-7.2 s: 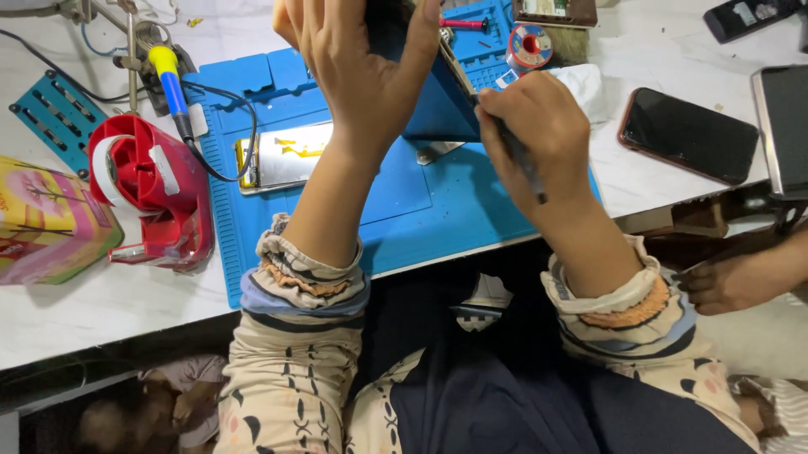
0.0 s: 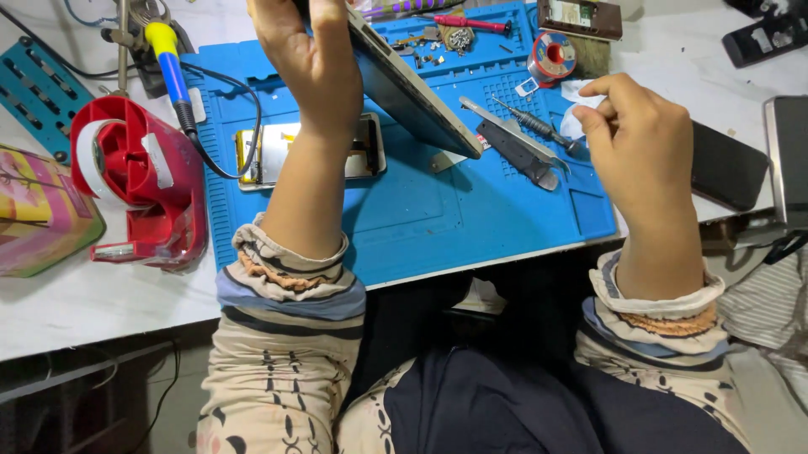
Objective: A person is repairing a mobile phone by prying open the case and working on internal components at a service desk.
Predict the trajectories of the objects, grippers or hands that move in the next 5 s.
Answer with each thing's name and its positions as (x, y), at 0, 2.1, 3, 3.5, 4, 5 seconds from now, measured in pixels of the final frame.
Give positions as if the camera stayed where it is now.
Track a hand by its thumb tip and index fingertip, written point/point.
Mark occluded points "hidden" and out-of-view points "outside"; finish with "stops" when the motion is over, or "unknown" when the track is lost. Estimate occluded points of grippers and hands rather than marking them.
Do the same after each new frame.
white tablet: (404, 86) (404, 82) (403, 83) (371, 105) (363, 103) (356, 117)
red screwdriver: (470, 23) (470, 23) (464, 18) (472, 45) (484, 34) (484, 34)
left hand: outside outside outside (237, 11)/(301, 30) (234, 7)/(298, 23) (252, 13)/(324, 30)
right hand: (578, 109)/(586, 106) outside (497, 27)/(469, 21) (506, 25)/(482, 25) outside outside

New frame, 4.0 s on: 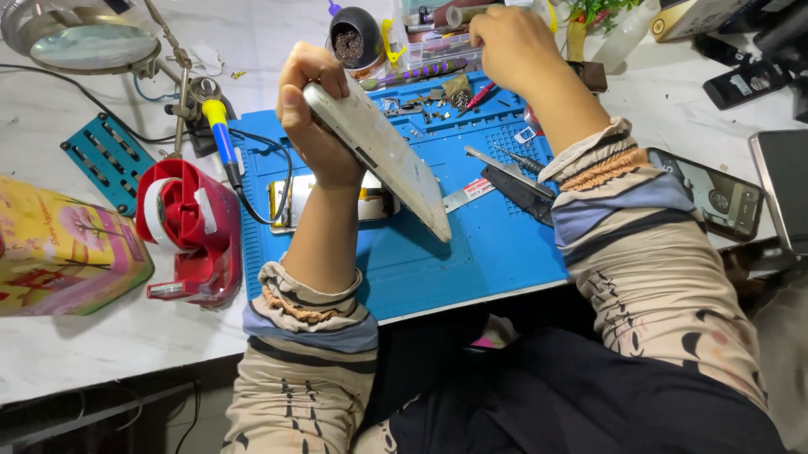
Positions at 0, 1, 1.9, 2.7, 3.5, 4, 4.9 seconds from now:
white tablet: (385, 158) (380, 170) (387, 178) (407, 164) (440, 185) (440, 184) (459, 193)
silver screwdriver with black cap: hidden hidden outside (573, 99) (658, 179) (645, 175) (556, 140)
left hand: (288, 93)/(333, 99) (304, 99)/(355, 104) (309, 108)/(359, 108) (325, 101)/(363, 102) (387, 73)/(408, 112) (406, 79)/(421, 113) (417, 83)/(428, 113)
right hand: (492, 41)/(479, 43) (424, 25)/(415, 10) outside (567, 95)/(567, 95) (629, 181)/(634, 181) (621, 187)/(614, 173) (554, 155)/(523, 181)

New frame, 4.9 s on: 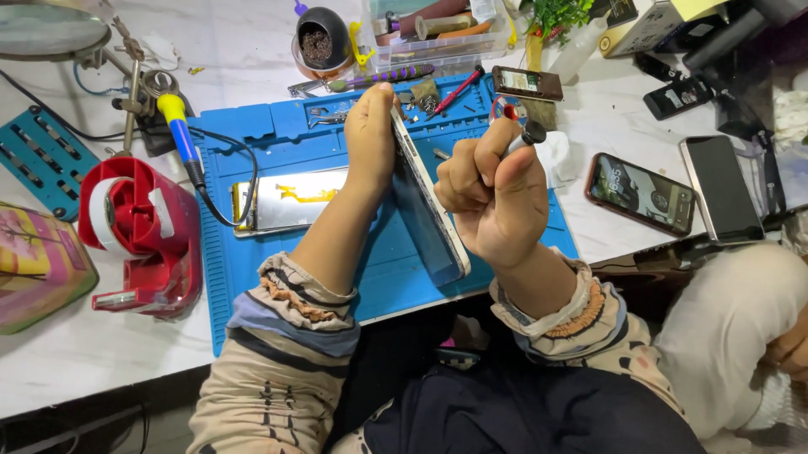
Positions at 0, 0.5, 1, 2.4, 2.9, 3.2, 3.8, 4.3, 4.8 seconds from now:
white tablet: (427, 195) (429, 195) (429, 200) (426, 204) (427, 213) (426, 213) (422, 204) (418, 205) (424, 201)
silver screwdriver with black cap: (520, 143) (509, 135) (472, 143) (420, 58) (396, 87) (391, 80) (488, 40) hidden hidden
left hand: (384, 87)/(395, 117) (382, 87)/(394, 120) (385, 90)/(389, 122) (377, 93)/(383, 122) (377, 95)/(382, 123) (376, 95)/(383, 123) (370, 98)/(385, 124) (367, 95)/(387, 123) (374, 93)/(382, 122)
right hand: (519, 156)/(490, 182) (516, 142)/(486, 174) (465, 162)/(463, 182) (427, 52)/(422, 97) (382, 116)/(390, 135) (376, 118)/(384, 134) (488, 35)/(462, 73) (411, 19)/(411, 16) (406, 13)/(390, 13)

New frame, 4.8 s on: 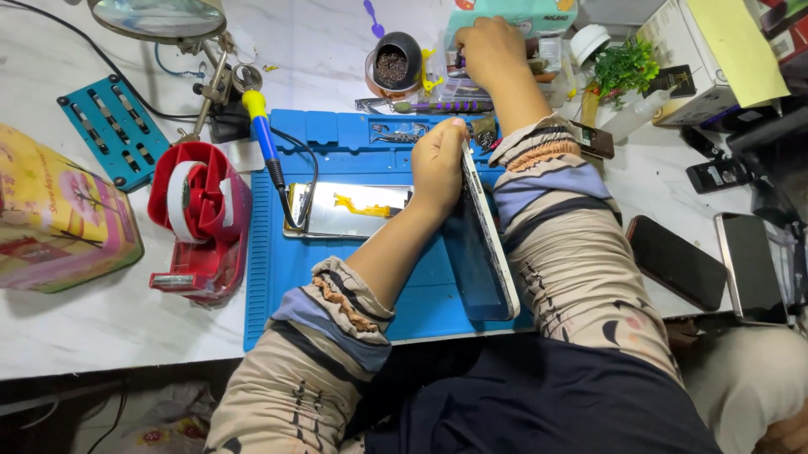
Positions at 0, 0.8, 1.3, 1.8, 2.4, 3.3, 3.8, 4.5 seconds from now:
white tablet: (482, 233) (482, 234) (477, 235) (481, 236) (479, 236) (478, 236) (459, 235) (466, 231)
silver screwdriver with black cap: hidden (475, 17) (642, 101) (664, 158) (519, 34) hidden hidden hidden
right hand: (478, 49)/(463, 46) outside (702, 71)/(697, 37) (683, 149)/(693, 141) (509, 29)/(516, 31) (615, 183)/(614, 172) (764, 267)/(771, 250) outside

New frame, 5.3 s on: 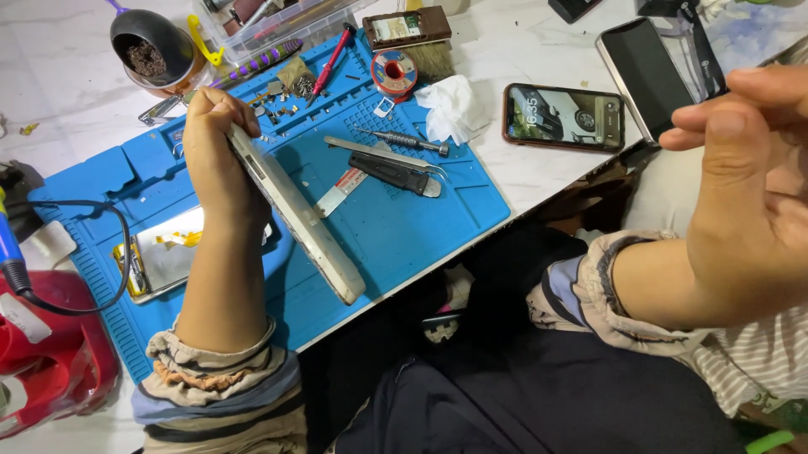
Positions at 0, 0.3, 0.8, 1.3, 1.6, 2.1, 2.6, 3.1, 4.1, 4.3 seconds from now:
red screwdriver: (331, 61) (331, 61) (331, 61) (331, 61) (331, 61) (331, 61) (331, 61) (331, 61) (343, 27) (488, 7)
smartphone in red case: (563, 119) (563, 119) (563, 119) (563, 119) (563, 119) (563, 119) (542, 91) (538, 89) (484, 117) (484, 117)
right hand: (746, 104)/(744, 81) (755, 103)/(755, 78) (728, 103)/(716, 82) (717, 94)/(706, 76) (713, 100)/(707, 81) (587, 144)/(592, 76) (549, 127)/(570, 54) (591, 80)/(575, 67) (365, 22)/(355, 33) (507, 29)/(508, 21)

